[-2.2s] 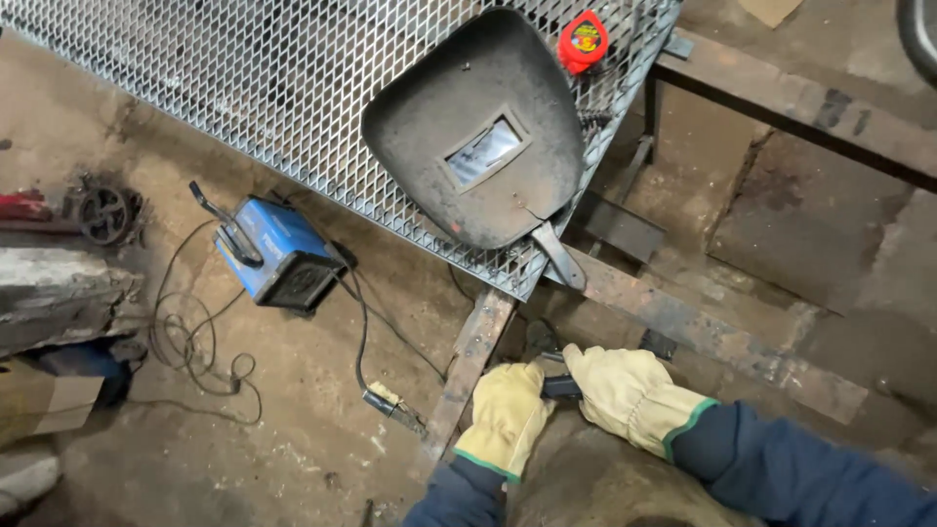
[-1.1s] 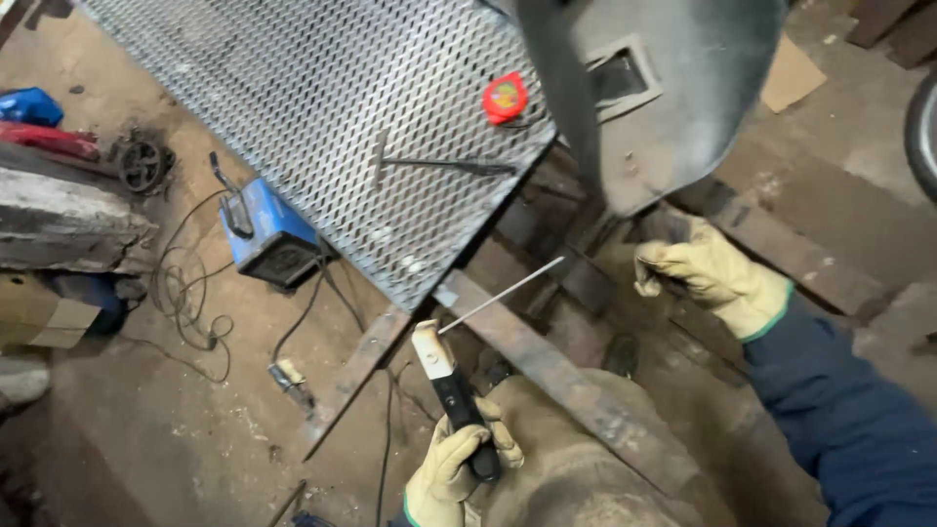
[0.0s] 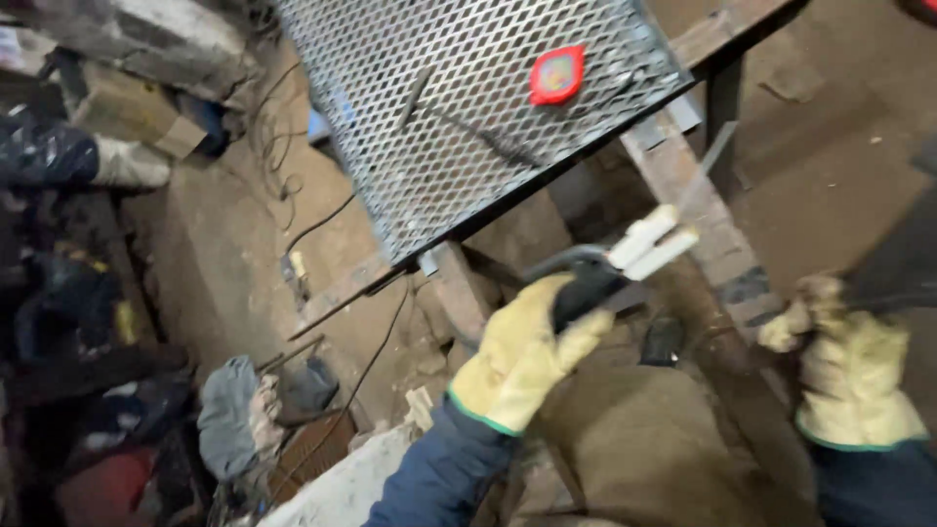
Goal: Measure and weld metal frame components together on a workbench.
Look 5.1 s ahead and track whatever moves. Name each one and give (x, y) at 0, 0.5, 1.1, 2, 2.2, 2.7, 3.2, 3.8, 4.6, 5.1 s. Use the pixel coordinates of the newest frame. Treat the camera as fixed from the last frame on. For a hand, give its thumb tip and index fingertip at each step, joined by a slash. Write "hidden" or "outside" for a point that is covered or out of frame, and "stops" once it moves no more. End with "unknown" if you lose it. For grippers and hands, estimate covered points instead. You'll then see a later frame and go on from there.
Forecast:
handheld welding shield: (900, 249) outside (919, 181) (727, 200) (689, 207) (716, 206) (910, 227) (743, 216) (886, 239) (719, 223)
electrode holder with welding rod: (603, 278) (579, 292) (572, 294) (511, 292) (522, 293) (548, 295) (572, 297) (523, 306) (570, 293) (573, 293)
left hand: (603, 324)/(581, 279) (572, 319)/(552, 282) (567, 314)/(551, 277) (569, 305)/(556, 266) (572, 306)/(561, 267) (573, 307)/(565, 271) (560, 316)/(539, 273) (550, 314)/(532, 291) (562, 315)/(541, 272) (572, 313)/(556, 275)
right hand: (816, 290)/(798, 304) (747, 293)/(733, 317) (730, 309)/(711, 307) (665, 348)/(654, 357) (656, 352)/(643, 350) (662, 354)/(657, 359) (731, 334)/(712, 332) (666, 360)/(652, 350) (709, 346)/(690, 341) (666, 368)/(645, 358)

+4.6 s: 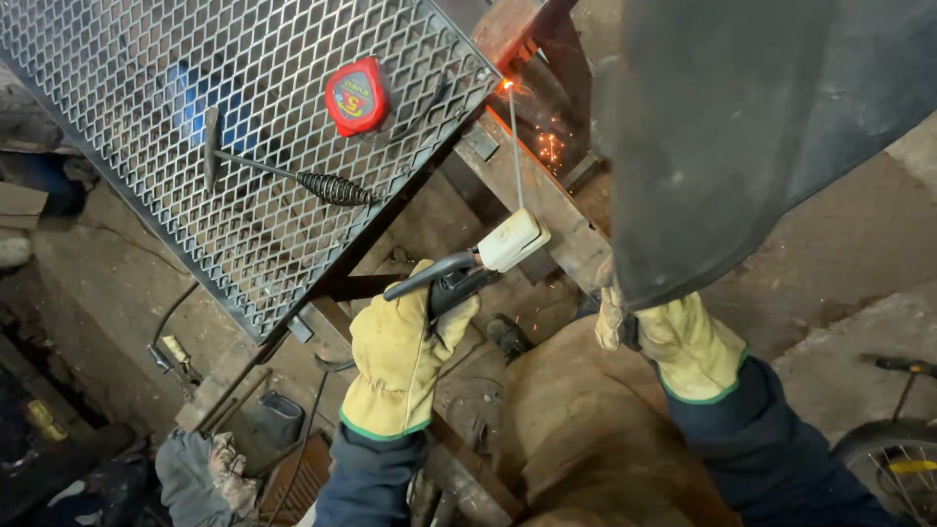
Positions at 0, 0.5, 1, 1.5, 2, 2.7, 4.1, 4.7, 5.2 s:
handheld welding shield: (747, 132) (592, 159) (721, 130) (729, 130) (594, 143) (771, 121) (725, 137) (612, 140) (717, 94)
electrode holder with welding rod: (471, 272) (473, 272) (475, 272) (468, 271) (424, 302) (475, 267) (475, 267) (435, 294) (425, 393)
left hand: (471, 298)/(435, 261) (475, 296)/(447, 262) (474, 298)/(443, 262) (470, 294)/(436, 261) (461, 291)/(432, 288) (472, 288)/(455, 257) (473, 291)/(441, 257) (449, 303)/(419, 276) (436, 416)/(404, 388)
right hand: (621, 280)/(604, 279) (588, 314)/(567, 309) (602, 310)/(606, 281) (602, 306)/(615, 272) (603, 304)/(588, 284) (638, 271)/(617, 276) (649, 309)/(661, 292) (828, 339)/(845, 319) (797, 222)/(790, 204)

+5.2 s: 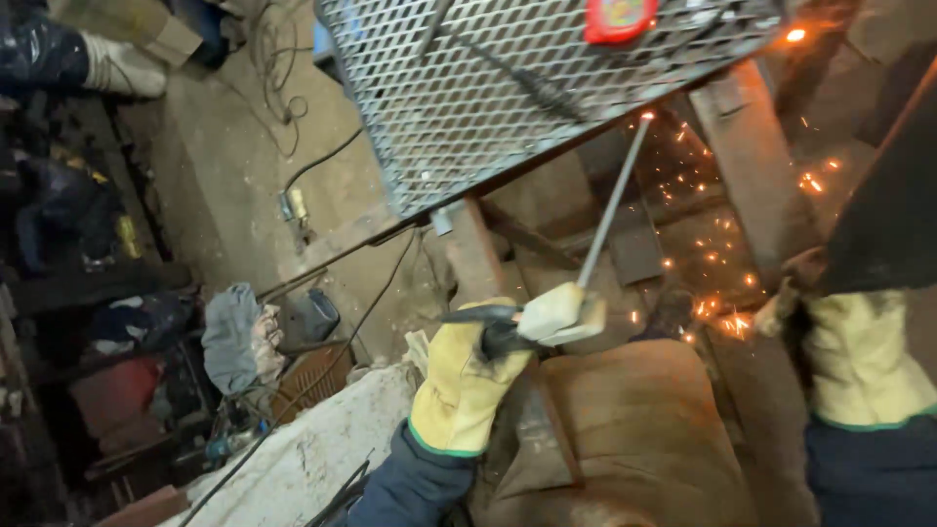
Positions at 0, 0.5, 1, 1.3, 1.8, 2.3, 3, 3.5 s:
handheld welding shield: (893, 198) (857, 44) outside outside outside stops
electrode holder with welding rod: (527, 325) (393, 335) (428, 316) (439, 294) (430, 235) (399, 202) (370, 148) (381, 151)
left hand: (525, 350)/(512, 311) (423, 331)/(417, 318) (434, 334)/(421, 319) (441, 316)/(433, 302) (447, 264)/(448, 267) (424, 255)/(434, 253) (394, 313)/(396, 315) (412, 349)/(406, 350)
right hand: (900, 351)/(900, 332) (853, 262)/(836, 253) (467, 42)/(471, 59) outside (405, 114)/(434, 111) (414, 230)/(426, 215) (354, 178)/(384, 138) (365, 177)/(392, 139)

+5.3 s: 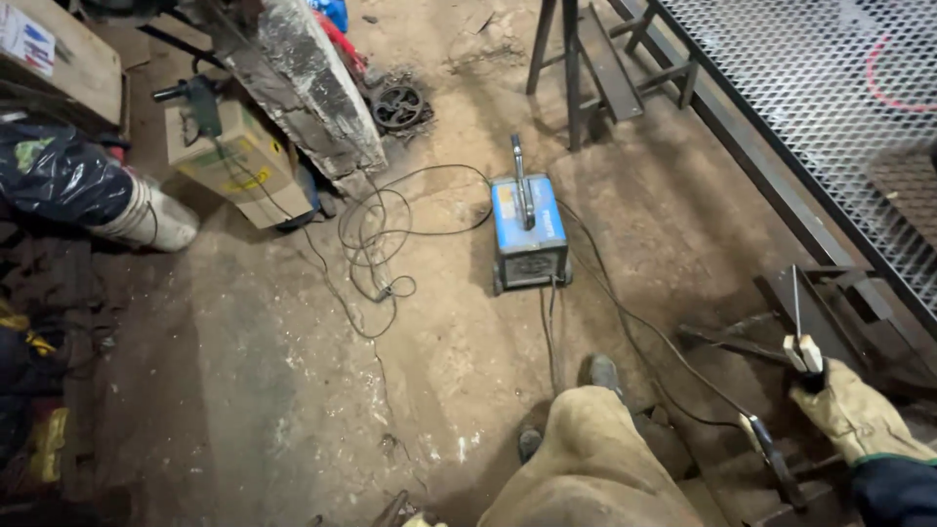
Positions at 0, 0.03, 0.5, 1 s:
electrode holder with welding rod: (808, 369) (803, 358) (705, 229) (588, 220)
left hand: (446, 526)/(431, 515) (446, 526)/(431, 515) (579, 376)/(565, 367) (633, 282)/(629, 284)
right hand: (734, 310)/(740, 289) (729, 303)/(735, 282) (704, 243)/(699, 221) (598, 233)/(595, 220)

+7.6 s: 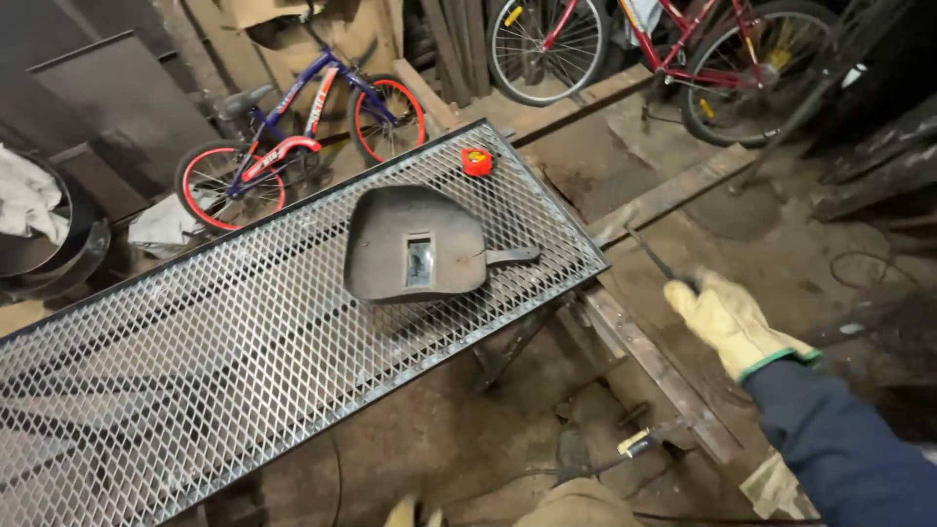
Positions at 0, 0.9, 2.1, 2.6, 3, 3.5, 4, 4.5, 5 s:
chipping hammer with spring handle: (659, 263) (669, 320) (657, 310) (638, 286) (588, 177) (534, 191) (539, 192) (634, 163) (678, 378)
right hand: (667, 288)/(681, 289) (684, 337)/(675, 345) (660, 321)/(654, 332) (658, 297)/(652, 306) (599, 200)/(593, 210) (549, 200)/(552, 213) (552, 203)/(553, 213) (642, 192)/(635, 204) (696, 402)/(695, 409)

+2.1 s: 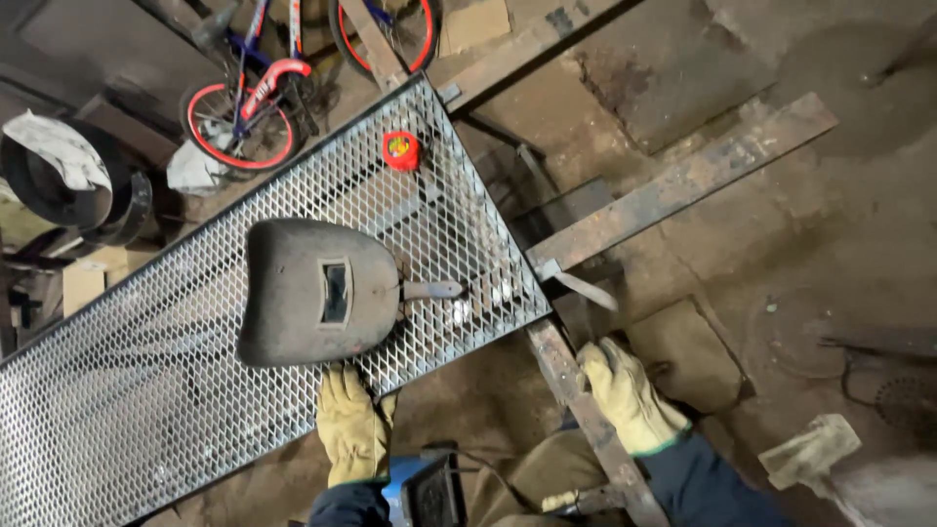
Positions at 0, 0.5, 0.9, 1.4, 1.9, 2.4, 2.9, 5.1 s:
chipping hammer with spring handle: (589, 328) (562, 302) (503, 156) (464, 153) (473, 152) (536, 161) (595, 411) (450, 119)
left hand: (394, 398)/(348, 366) (391, 398)/(343, 366) (395, 414)/(345, 380) (398, 430)/(347, 400) (396, 427)/(348, 392) (387, 430)/(335, 393) (382, 434)/(333, 399) (408, 424)/(360, 395)
right hand: (584, 347)/(581, 352) (578, 323)/(577, 327) (508, 197)/(516, 198) (479, 168)/(491, 178) (484, 171)/(494, 177) (536, 213)/(536, 220) (600, 450)/(607, 447) (456, 140)/(467, 152)

